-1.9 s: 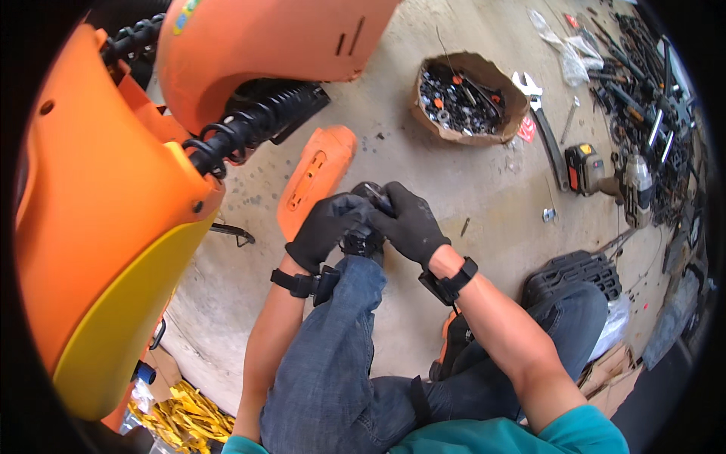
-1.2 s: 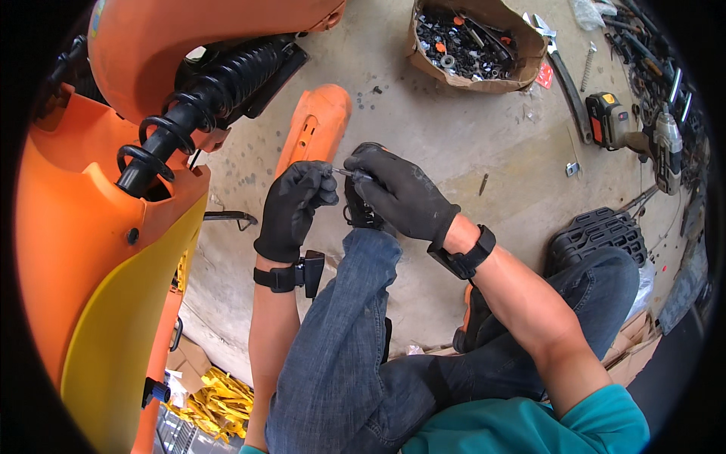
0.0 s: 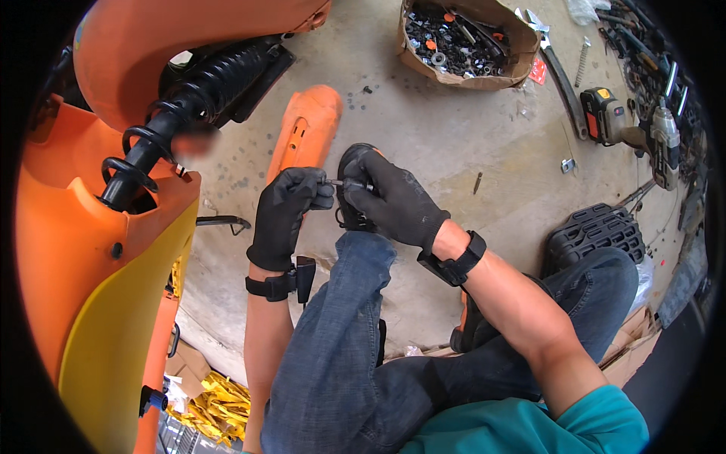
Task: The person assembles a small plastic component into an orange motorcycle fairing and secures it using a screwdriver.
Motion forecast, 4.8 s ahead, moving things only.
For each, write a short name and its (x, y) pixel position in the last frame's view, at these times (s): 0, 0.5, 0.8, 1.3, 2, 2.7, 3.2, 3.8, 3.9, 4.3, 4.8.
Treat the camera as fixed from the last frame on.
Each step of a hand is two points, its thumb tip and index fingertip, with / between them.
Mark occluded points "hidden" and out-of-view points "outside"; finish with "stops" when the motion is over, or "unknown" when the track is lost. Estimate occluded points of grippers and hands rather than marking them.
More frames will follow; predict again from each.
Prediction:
orange plastic fork cover: (303, 137) (303, 137) (303, 137) (303, 137) (303, 149) (304, 154) (318, 130) (342, 112) (352, 113) (341, 114) (317, 58)
small black screwdriver: (354, 185) (363, 178) (363, 183) (361, 182) (363, 175) (371, 162) (371, 156) (377, 153) (377, 155) (371, 149) (333, 105)
small dark screw: hidden hidden hidden hidden (328, 177) (337, 157) (338, 148) (344, 139) (349, 143) (347, 139) (320, 92)
left hand: (310, 181)/(320, 175) (318, 185)/(329, 179) (317, 186)/(327, 179) (312, 184)/(329, 183) (286, 167)/(263, 154) (292, 184)/(284, 174) (310, 179)/(290, 161) (325, 176)/(304, 157) (329, 178)/(310, 160) (324, 172)/(310, 152) (294, 126)/(285, 96)
right hand: (352, 190)/(355, 179) (365, 186)/(361, 173) (362, 192)/(359, 176) (365, 193)/(358, 172) (368, 184)/(360, 167) (376, 173)/(367, 157) (375, 165)/(368, 151) (375, 160)/(371, 148) (374, 162)/(369, 150) (365, 157)/(362, 144) (337, 113)/(331, 107)

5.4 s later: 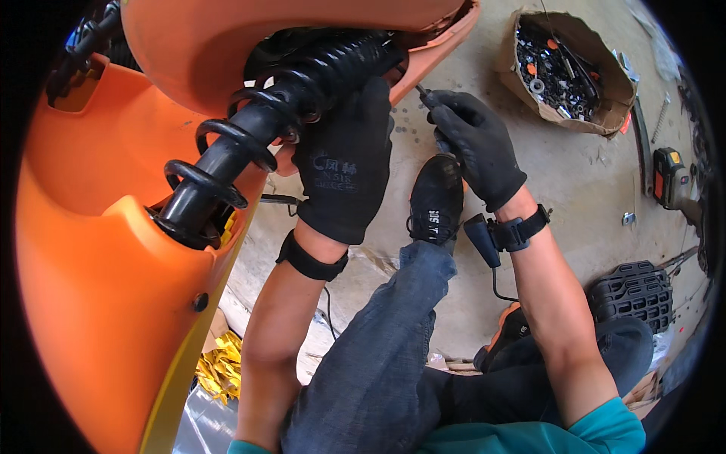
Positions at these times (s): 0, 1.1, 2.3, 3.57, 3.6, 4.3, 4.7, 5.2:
orange plastic fork cover: (422, 59) (429, 56) (428, 62) (424, 60) (424, 62) (409, 60) (403, 60) (402, 56)
small black screwdriver: (430, 100) (440, 97) (437, 102) (419, 101) (416, 99) (421, 101) (408, 95) (408, 92)
left hand: (376, 124)/(380, 87) (375, 124)/(376, 74) (385, 127)/(377, 75) (369, 117)/(375, 64) (365, 116)/(374, 66) (370, 116)/(363, 70) (370, 111)/(352, 73) (375, 112)/(349, 74)
right hand: (438, 110)/(428, 98) (436, 101)/(434, 102) (427, 103)/(427, 109) (421, 104)/(420, 102) (420, 103)/(418, 101) (407, 102)/(414, 110) (405, 101)/(407, 110) (405, 106)/(412, 100)

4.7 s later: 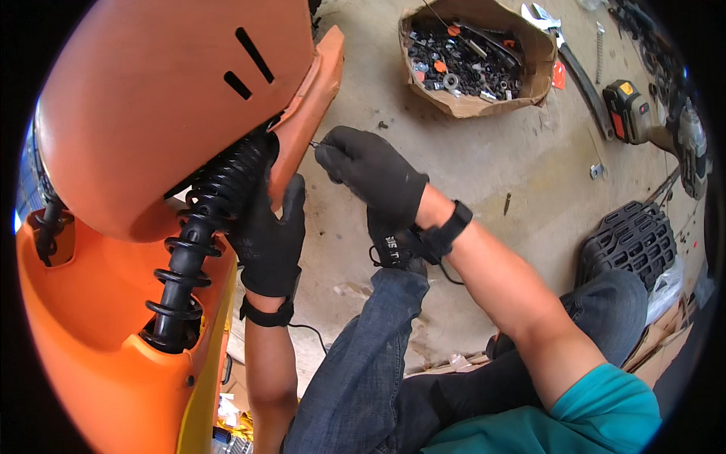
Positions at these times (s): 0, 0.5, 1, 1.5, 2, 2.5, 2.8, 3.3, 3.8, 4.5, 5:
orange plastic fork cover: (304, 119) (299, 116) (299, 114) (299, 114) (298, 114) (298, 114) (291, 117) (293, 115) (287, 115) (295, 128) (298, 135)
small black screwdriver: (322, 148) (320, 146) (318, 146) (320, 146) (317, 145) (322, 145) (313, 145) (351, 151) (398, 162) (420, 144) (374, 50)
left hand: (293, 178)/(263, 152) (296, 178)/(261, 154) (292, 181)/(257, 159) (291, 185)/(254, 155) (289, 187)/(248, 156) (291, 187)/(249, 160) (286, 190)/(248, 162) (287, 188)/(246, 164) (292, 195)/(260, 170) (235, 222)/(263, 192) (232, 211)/(246, 181)
right hand: (319, 156)/(328, 160) (321, 161)/(327, 151) (319, 147)/(322, 167) (322, 159)/(327, 150) (313, 143)/(317, 161) (323, 156)/(328, 146) (319, 153)/(324, 153) (346, 154)/(349, 156) (392, 166)/(396, 162) (395, 149)/(404, 146) (318, 65)/(343, 21)

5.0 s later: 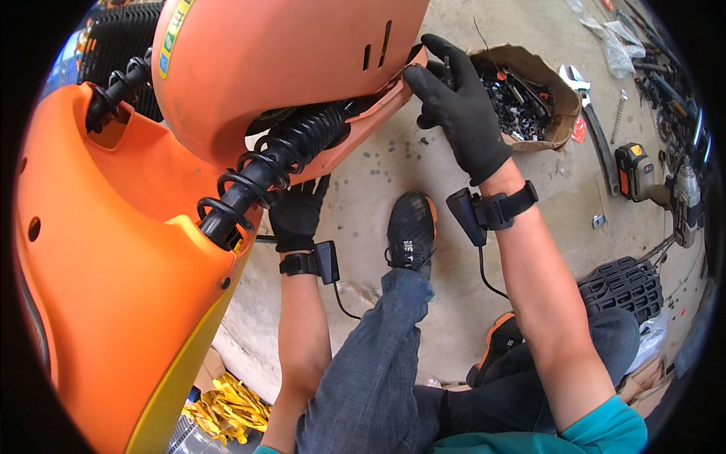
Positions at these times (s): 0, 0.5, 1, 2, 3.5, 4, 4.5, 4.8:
small black screwdriver: (447, 73) (436, 117) (430, 143) (403, 198) (389, 217) (385, 210) (385, 207) (386, 203)
small dark screw: (423, 141) hidden hidden hidden (360, 209) (356, 203) (353, 199) (352, 194)
left hand: (267, 180)/(286, 158) (263, 188)/(279, 166) (259, 193)/(275, 172) (363, 205)/(372, 199) (349, 206)/(356, 205) (345, 200)/(353, 194) (309, 190)/(353, 187) (325, 196)/(313, 181)
right hand: (409, 69)/(425, 43) (420, 142)/(425, 132) (422, 153)/(423, 149) (392, 215)/(393, 198) (390, 223)/(391, 207) (391, 224)/(389, 205) (391, 222)/(388, 200) (393, 217)/(390, 196)

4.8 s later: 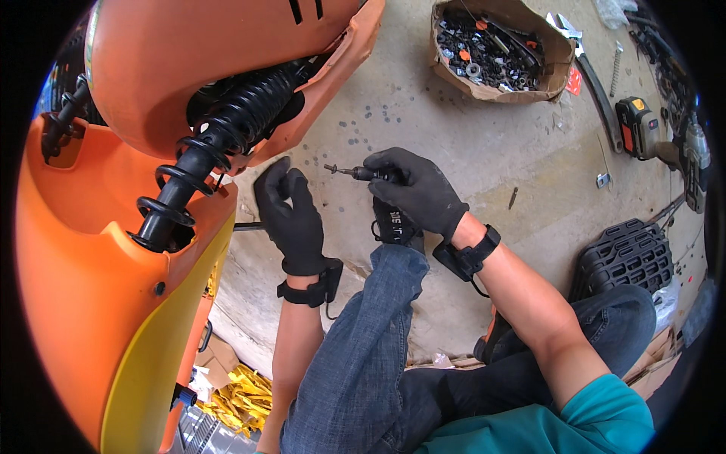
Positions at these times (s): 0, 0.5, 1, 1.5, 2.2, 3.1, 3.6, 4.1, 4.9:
small black screwdriver: (365, 174) (348, 142) (328, 145) (322, 142) (334, 155) (328, 158) (325, 161) hidden hidden
small dark screw: (330, 168) (315, 132) (300, 138) (297, 133) hidden hidden hidden hidden hidden
left hand: (297, 174)/(284, 159) (303, 158)/(262, 127) (274, 155)/(246, 126) (281, 157)/(255, 133) (296, 163)/(277, 155) (278, 189)/(265, 164) (276, 191)/(263, 166) (270, 191)/(255, 173) (272, 191)/(263, 186)
right hand: (374, 188)/(369, 166) (359, 155)/(359, 137) (338, 156)/(334, 142) (330, 151)/(328, 137) (332, 166)/(330, 154) (329, 166)/(324, 152) (323, 170)/(319, 156) (320, 166)/(312, 159) (309, 162)/(313, 160)

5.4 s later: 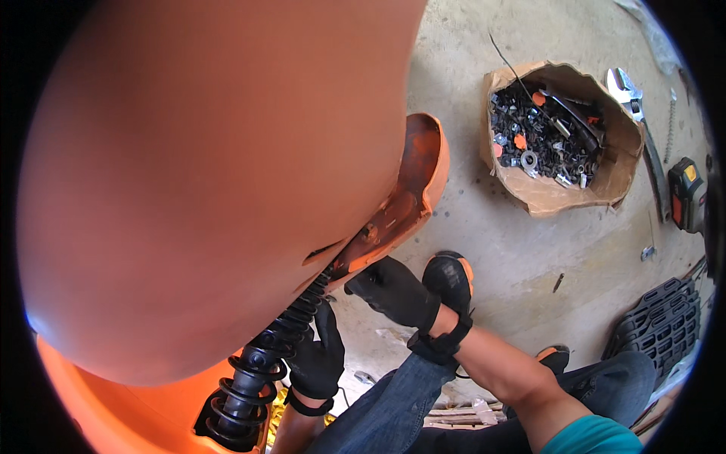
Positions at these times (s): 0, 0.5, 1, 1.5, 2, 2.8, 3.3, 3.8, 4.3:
small black screwdriver: hidden hidden hidden hidden hidden (367, 264) (364, 277) (342, 296) (353, 289)
left hand: (319, 307)/(311, 304) (327, 303)/(313, 299) (338, 294)/(308, 282) (333, 294)/(315, 280) (326, 294)/(307, 278) (328, 297)/(310, 276) (326, 301)/(313, 280) (330, 309)/(312, 282) (327, 311)/(308, 289)
right hand: (351, 279)/(351, 282) (348, 274)/(344, 278) (349, 279)/(349, 268) (344, 283)/(337, 277) (352, 271)/(352, 256) (364, 272)/(359, 255) (355, 283)/(355, 273) (346, 292)/(348, 282) (353, 300)/(353, 283)

